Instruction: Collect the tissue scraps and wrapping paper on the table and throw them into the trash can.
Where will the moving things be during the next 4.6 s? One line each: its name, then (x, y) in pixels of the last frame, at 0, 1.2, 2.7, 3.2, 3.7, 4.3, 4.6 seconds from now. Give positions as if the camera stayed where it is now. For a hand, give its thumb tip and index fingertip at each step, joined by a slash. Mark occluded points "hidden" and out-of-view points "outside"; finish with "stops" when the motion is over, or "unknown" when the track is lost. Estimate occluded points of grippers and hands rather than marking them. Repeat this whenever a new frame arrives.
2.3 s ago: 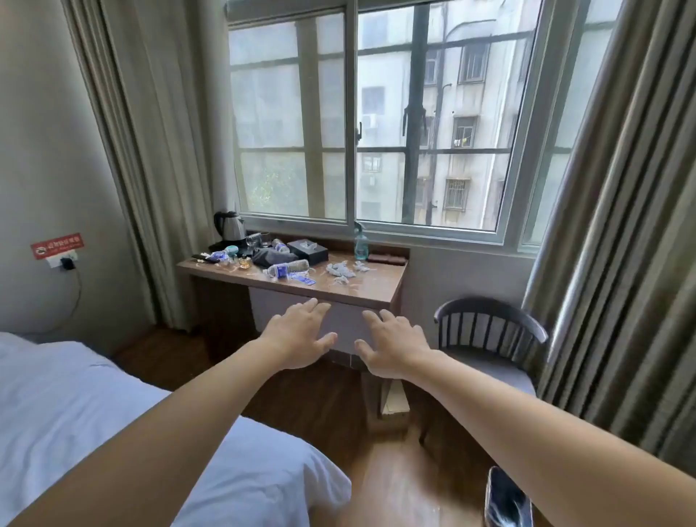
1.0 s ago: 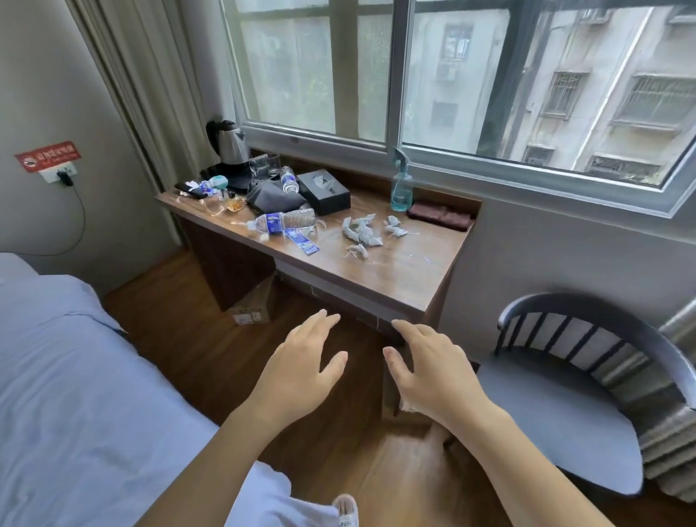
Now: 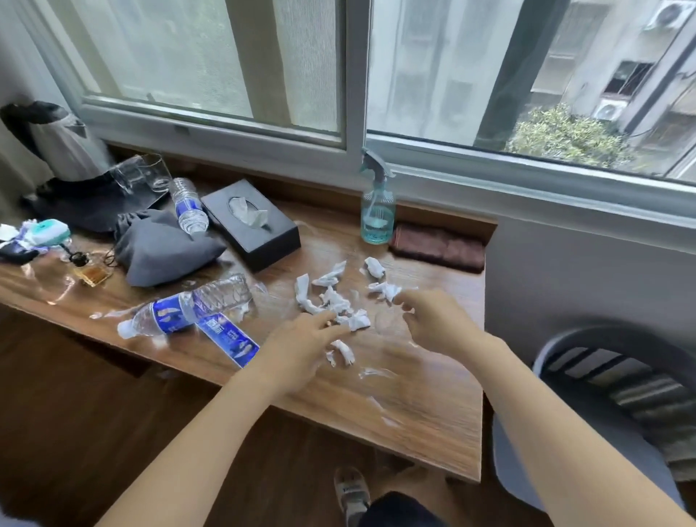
bunch of crumpled white tissues: (338, 301) (329, 310) (335, 308) (321, 314) (316, 314) stops
clear water bottle with blue label: (187, 308) (187, 308) (187, 308) (187, 308) (194, 300) (171, 249) (188, 249)
left hand: (320, 351)/(353, 320) (301, 361)/(323, 360) (316, 315)/(318, 304) (260, 311)/(263, 282) (190, 319)/(193, 273) (146, 259)/(166, 234) (177, 225)/(191, 229)
right hand: (411, 315)/(394, 302) (347, 331)/(326, 292) (343, 320)/(334, 312) (335, 326)/(329, 296) (322, 322)/(320, 300) (320, 323)/(320, 304) (318, 326)/(319, 310)

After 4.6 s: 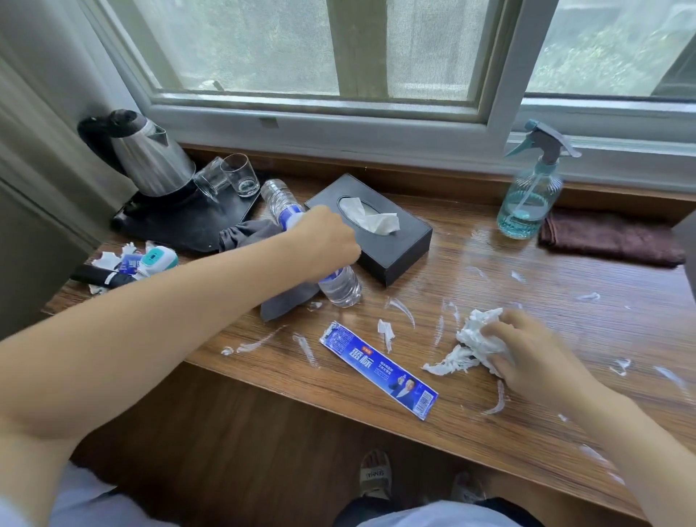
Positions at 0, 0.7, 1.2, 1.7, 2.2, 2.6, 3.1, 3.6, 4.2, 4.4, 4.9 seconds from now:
bunch of crumpled white tissues: (476, 341) (478, 340) (478, 341) (458, 344) (463, 344) (544, 365) (539, 370) (513, 340) (656, 385) outside outside
clear water bottle with blue label: (336, 279) (333, 260) stops
long flat blue wrapper: (378, 369) (378, 369) (378, 369) (384, 371) (382, 369) (382, 367) (379, 360) (384, 327) (611, 351) outside outside
small white tissue scrap: (385, 332) (389, 337) (457, 343) (539, 351) (539, 351) hidden hidden hidden hidden hidden hidden
left hand: (318, 251)/(331, 252) (396, 335)/(393, 325) (398, 331)/(391, 336) (398, 375)/(386, 356) (396, 368)/(385, 354) (392, 368)/(364, 333) (378, 351)/(366, 344) (371, 316)/(373, 315) (573, 336)/(594, 342) (686, 389)/outside outside
right hand: (493, 357)/(485, 334) (498, 359)/(491, 341) (492, 355)/(491, 337) (429, 373)/(457, 330) (470, 357)/(469, 348) (555, 382)/(536, 325) (543, 379)/(536, 361) (513, 346)/(510, 330) (646, 396)/(653, 377) outside outside

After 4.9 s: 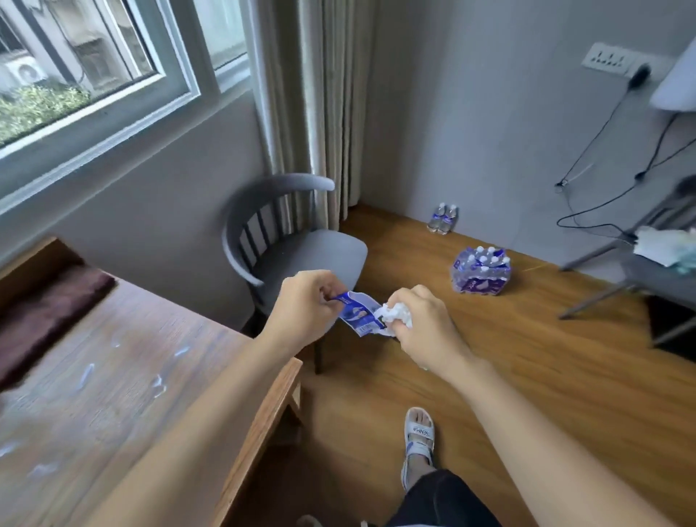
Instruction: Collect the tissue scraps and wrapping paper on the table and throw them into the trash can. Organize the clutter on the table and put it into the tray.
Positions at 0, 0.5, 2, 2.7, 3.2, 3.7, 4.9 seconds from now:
bunch of crumpled white tissues: (395, 315) (478, 264) (411, 306) hidden hidden hidden hidden
long flat blue wrapper: (358, 311) (441, 263) (405, 302) hidden hidden hidden hidden
left hand: (338, 300)/(341, 297) (427, 250)/(431, 250) (406, 303)/(404, 298) (400, 252)/(388, 249) (341, 250)/(317, 247) (172, 480)/(132, 488) outside
right hand: (395, 323)/(391, 311) (480, 270)/(478, 262) (413, 310)/(416, 305) (408, 254)/(407, 246) (360, 244)/(351, 238) (244, 381)/(245, 373) outside

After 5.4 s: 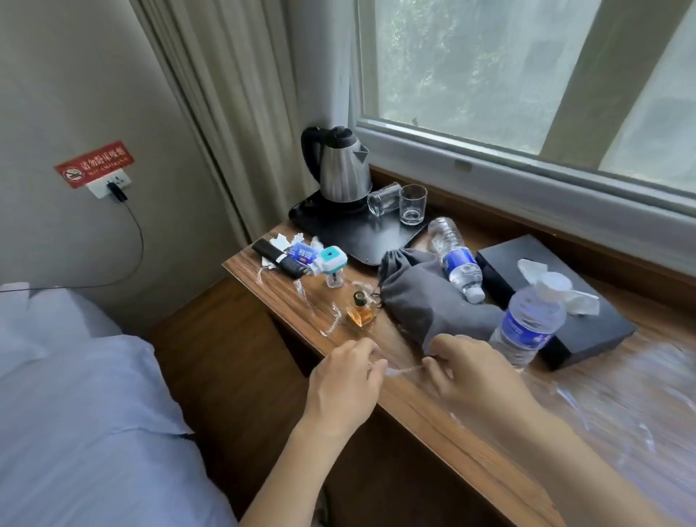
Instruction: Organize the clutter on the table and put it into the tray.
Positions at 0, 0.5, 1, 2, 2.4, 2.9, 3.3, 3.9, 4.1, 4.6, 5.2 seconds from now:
black cylindrical case with silver band: (280, 258) (280, 258) (280, 258) (278, 255) (295, 209) (324, 224) stops
torn white tissue: (277, 246) (277, 246) (277, 246) (277, 246) (277, 246) (277, 246) (274, 252) (286, 258) (288, 255) (294, 249) (282, 248)
curled blue wrapper: (302, 253) (302, 253) (302, 253) (302, 253) (302, 253) (302, 253) (298, 252) (299, 252) (294, 243) (311, 240) (304, 237)
left hand: (387, 352)/(381, 340) (300, 288)/(304, 281) (280, 255)/(283, 248) (268, 255)/(283, 248) (282, 209)/(293, 204) (313, 220)/(326, 213) (265, 255)/(300, 231) (278, 254)/(284, 248) (278, 255)/(295, 242) (283, 243)/(295, 241) (271, 244)/(292, 234)
right hand: (423, 357)/(428, 360) (328, 284)/(334, 280) (331, 261)/(338, 241) (318, 255)/(327, 220) (320, 245)/(327, 224) (274, 246)/(289, 228) (288, 258)/(311, 238) (295, 251)/(299, 246) (292, 244)/(292, 238) (311, 239)/(309, 236) (295, 243)/(300, 233)

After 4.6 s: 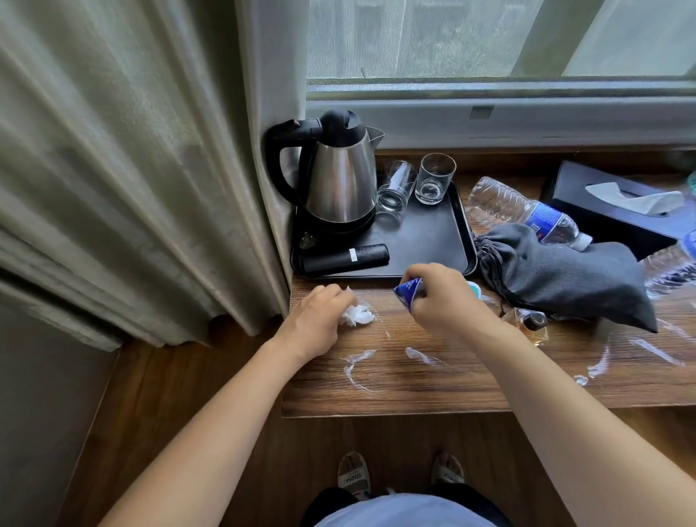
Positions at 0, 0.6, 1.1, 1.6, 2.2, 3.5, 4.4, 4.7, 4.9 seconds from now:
torn white tissue: (357, 315) (364, 328) (364, 327) (341, 335) (336, 333) (508, 263) outside outside outside
curled blue wrapper: (409, 292) (380, 293) (389, 290) (385, 356) (397, 345) (630, 301) outside outside outside
left hand: (336, 317)/(352, 303) (337, 333)/(373, 300) (343, 330)/(373, 301) (330, 337)/(347, 307) (322, 338)/(337, 319) (476, 262)/(499, 256) (685, 307)/outside outside outside
right hand: (421, 292)/(405, 288) (383, 309)/(373, 291) (385, 289)/(378, 298) (394, 367)/(371, 329) (390, 350)/(388, 342) (612, 300)/(617, 295) outside outside outside

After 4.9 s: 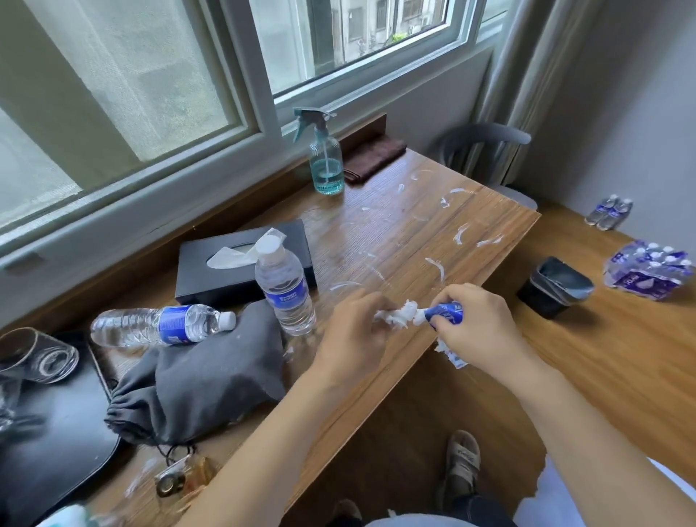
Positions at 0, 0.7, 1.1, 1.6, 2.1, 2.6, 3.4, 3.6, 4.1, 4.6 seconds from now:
torn white tissue: (399, 315) (586, 182) (636, 158) (658, 153) (589, 238) (566, 272) (599, 233) hidden hidden hidden
curled blue wrapper: (445, 313) (613, 215) (658, 196) (689, 194) (607, 264) (565, 288) (558, 290) (558, 290) (558, 290) hidden
left hand: (390, 321)/(397, 308) (585, 189)/(581, 182) (633, 165)/(629, 158) (650, 158)/(653, 154) (585, 241)/(588, 240) (563, 275)/(561, 272) (599, 224)/(592, 225) (611, 190)/(603, 190) (596, 125)/(583, 122) (522, 146)/(504, 142)
right hand: (436, 319)/(438, 315) (621, 211)/(624, 208) (663, 189)/(660, 184) (693, 184)/(690, 179) (614, 256)/(611, 253) (569, 281)/(569, 278) (605, 236)/(601, 235) (621, 198)/(613, 196) (609, 136)/(593, 133) (539, 148)/(521, 140)

